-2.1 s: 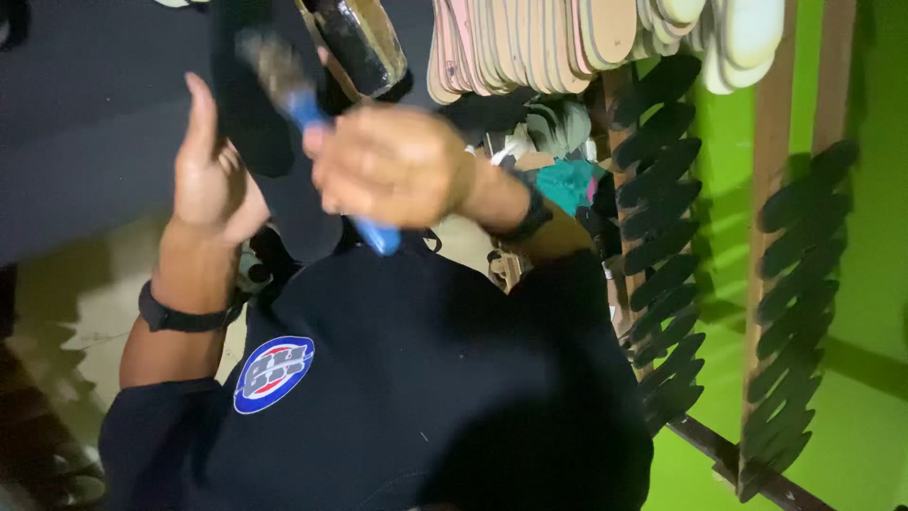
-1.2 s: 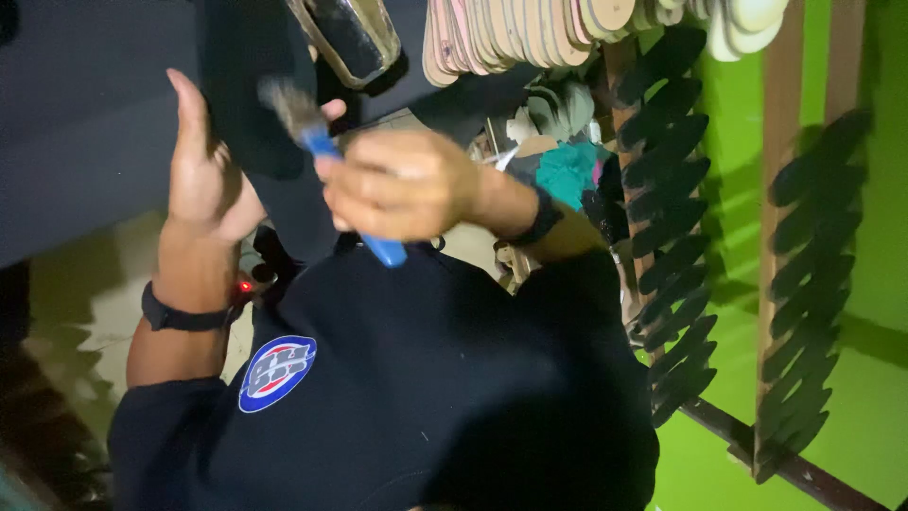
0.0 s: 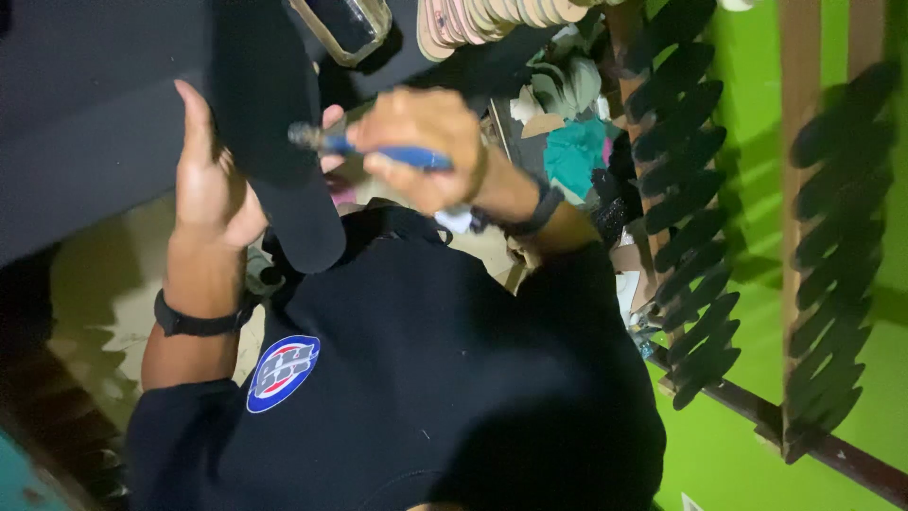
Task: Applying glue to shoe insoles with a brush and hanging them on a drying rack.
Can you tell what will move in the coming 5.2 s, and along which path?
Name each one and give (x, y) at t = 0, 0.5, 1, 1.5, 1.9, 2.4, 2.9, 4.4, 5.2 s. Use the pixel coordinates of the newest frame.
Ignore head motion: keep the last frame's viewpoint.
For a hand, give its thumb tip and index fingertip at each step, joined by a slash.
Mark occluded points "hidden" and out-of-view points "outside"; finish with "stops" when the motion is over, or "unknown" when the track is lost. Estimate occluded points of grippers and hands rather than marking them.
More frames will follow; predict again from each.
blue-handled glue brush: (366, 148) (340, 155) (345, 224) (384, 37) (300, 184) (376, 36) (349, 64) (360, 199) (313, 171)
black insole with rounded heel: (267, 114) (251, 117) (239, 122) (291, 119) (274, 110) (290, 120) (286, 121) (264, 85) (218, 70)
left hand: (177, 87)/(300, 86) (153, 90)/(272, 79) (141, 98)/(247, 66) (226, 116)/(263, 48) (141, 98)/(257, 53) (153, 104)/(277, 57) (167, 99)/(286, 58) (175, 32)/(279, 26) (96, 19)/outside
right hand: (368, 165)/(364, 149) (331, 211)/(344, 182) (350, 254)/(351, 233) (384, 38)/(394, 4) (299, 219)/(299, 197) (370, 30)/(370, 8) (338, 75)/(342, 50) (370, 244)/(363, 217) (337, 212)/(339, 184)

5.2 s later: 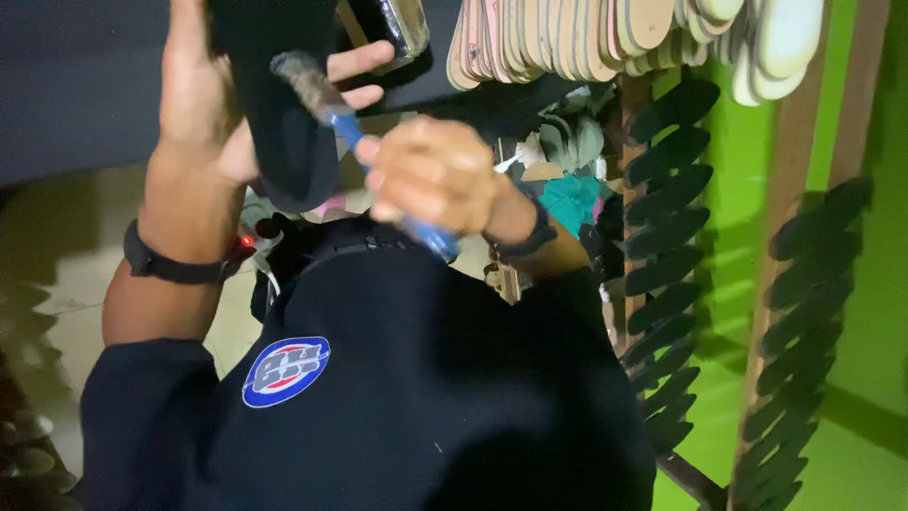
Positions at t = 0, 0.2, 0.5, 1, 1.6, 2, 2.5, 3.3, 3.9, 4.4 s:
blue-handled glue brush: (363, 150) (359, 241) (398, 137) (405, 191) (419, 177) (393, 219) (362, 223) (346, 237) (340, 243) (333, 243)
black insole with rounded heel: (272, 50) (260, 50) (271, 50) (249, 49) (242, 56) (229, 54) (257, 44) (245, 54) (238, 60) (226, 68)
left hand: outside outside outside outside outside/(207, 11) outside/(194, 2) (146, 7)/outside outside outside/(264, 25) outside/(257, 26)
right hand: (376, 194)/(387, 166) (358, 277)/(363, 258) (414, 168)/(424, 138) (407, 239)/(407, 211) (432, 231)/(437, 199) (388, 260)/(395, 238) (364, 265)/(373, 246) (353, 279)/(357, 262) (343, 285)/(347, 263) (336, 284)/(345, 262)

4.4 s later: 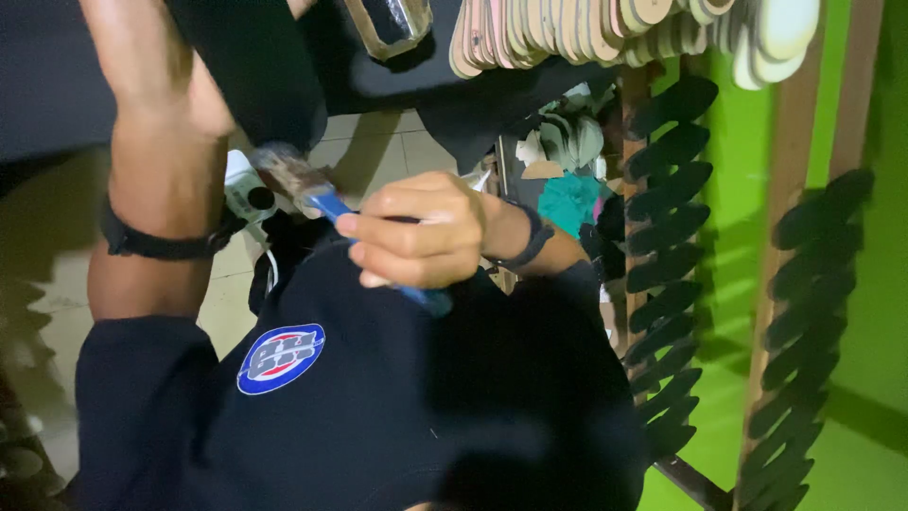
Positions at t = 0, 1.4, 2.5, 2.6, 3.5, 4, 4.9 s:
blue-handled glue brush: (352, 227) (432, 174) (448, 194) (424, 166) (374, 88) outside (364, 164)
black insole with rounded heel: (244, 31) (224, 34) (232, 45) (240, 46) (279, 41) (313, 37) (274, 34)
left hand: outside (168, 68)/(237, 81) outside outside outside (218, 13)/outside outside
right hand: (352, 270)/(363, 248) (423, 211)/(438, 187) (471, 232)/(471, 205) (444, 207)/(447, 180) (356, 141)/(376, 117) (555, 9)/outside (379, 227)/(386, 197)

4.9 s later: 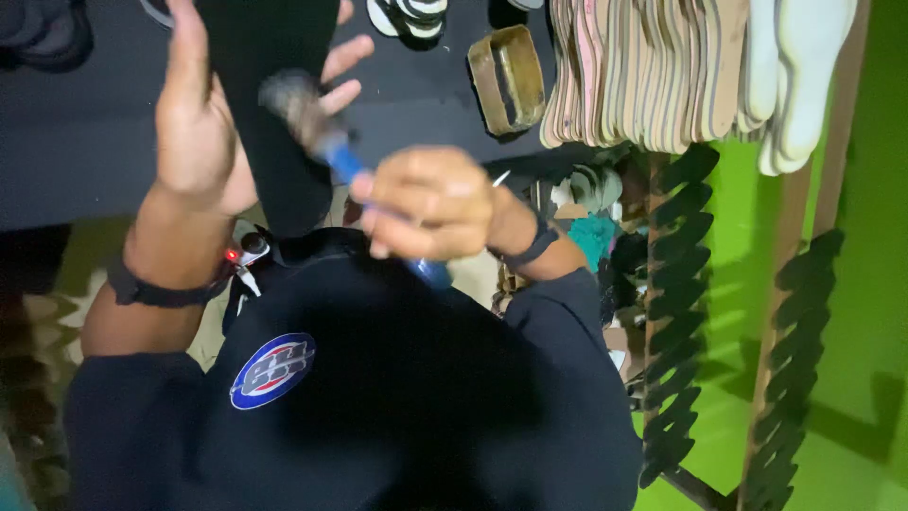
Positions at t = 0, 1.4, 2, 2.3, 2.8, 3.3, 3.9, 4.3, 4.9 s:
blue-handled glue brush: (357, 177) (411, 159) (390, 103) (430, 94) (495, 78) stops
black insole with rounded heel: (277, 71) (256, 60) (275, 79) (290, 61) (427, 179) (575, 209) (688, 159) (707, 127) (673, 127)
left hand: (170, 13)/outside (144, 65)/(260, 30) (181, 51)/(285, 54) (216, 15)/(322, 53) (403, 126)/(465, 169) (567, 150)/(592, 169) (665, 112)/(671, 141) (680, 104)/(679, 116) (626, 124)/(626, 77)
right hand: (367, 239)/(374, 211) (435, 164)/(429, 151) (403, 114)/(406, 90) (405, 151)/(418, 118) (371, 320)/(430, 256) (462, 315)/(519, 269) (570, 248)/(611, 212) (610, 192)/(646, 173) (611, 178)/(634, 168)

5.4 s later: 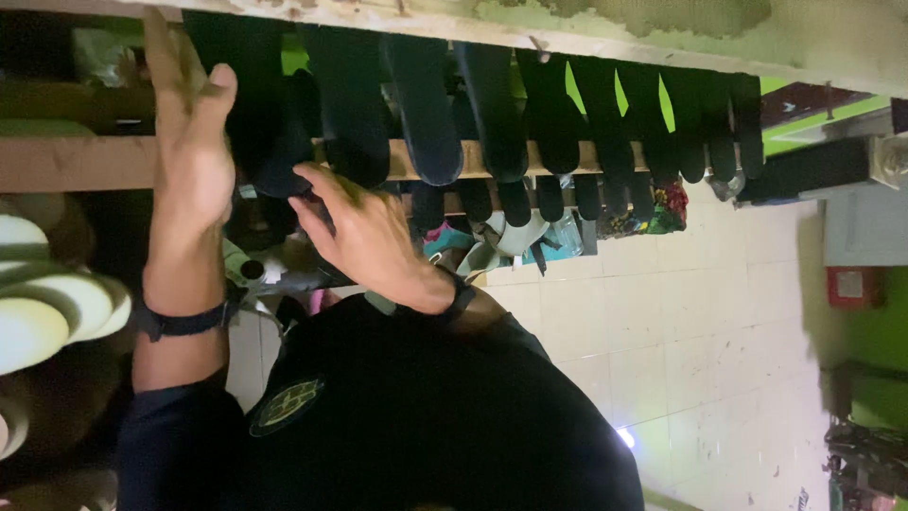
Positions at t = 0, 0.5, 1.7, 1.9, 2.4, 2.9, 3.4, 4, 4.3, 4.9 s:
black insole with rounded heel: (255, 88) (225, 96) hidden hidden hidden hidden hidden hidden hidden hidden
left hand: (226, 81)/(155, 19) (230, 193)/(197, 129) outside outside outside outside outside outside outside outside
right hand: (297, 206)/(300, 167) (305, 274)/(298, 247) (337, 391)/(317, 384) (296, 433)/(275, 427) outside outside outside outside outside outside

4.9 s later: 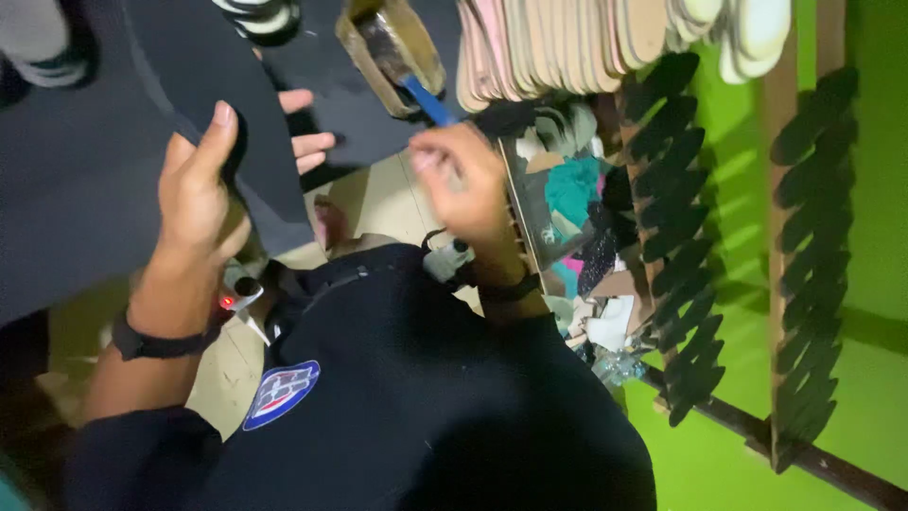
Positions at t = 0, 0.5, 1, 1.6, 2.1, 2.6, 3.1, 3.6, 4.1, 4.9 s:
blue-handled glue brush: (413, 85) (412, 117) (450, 107) (466, 197) (425, 254) (424, 216) (367, 256) (366, 297) (319, 294) (353, 303)
black insole with square-cut heel: (227, 92) (276, 134) (271, 151) (309, 155) (299, 154) (324, 154) (299, 146) (281, 149) (275, 150) (255, 155)
left hand: (217, 99)/(283, 88) (285, 141)/(297, 100) (168, 107)/(303, 96) (240, 124)/(335, 105) (220, 115)/(313, 86) (258, 130)/(340, 110) (204, 103)/(311, 70) (188, 102)/(293, 78) (191, 106)/(286, 79) (169, 100)/(256, 98)
right hand: (405, 171)/(403, 152) (419, 138)/(422, 106) (465, 101)/(464, 86) (460, 168)/(461, 134) (399, 238)/(400, 214) (390, 166)/(400, 149) (337, 250)/(343, 247) (385, 304)/(385, 285) (347, 272)/(354, 267) (399, 288)/(403, 270)

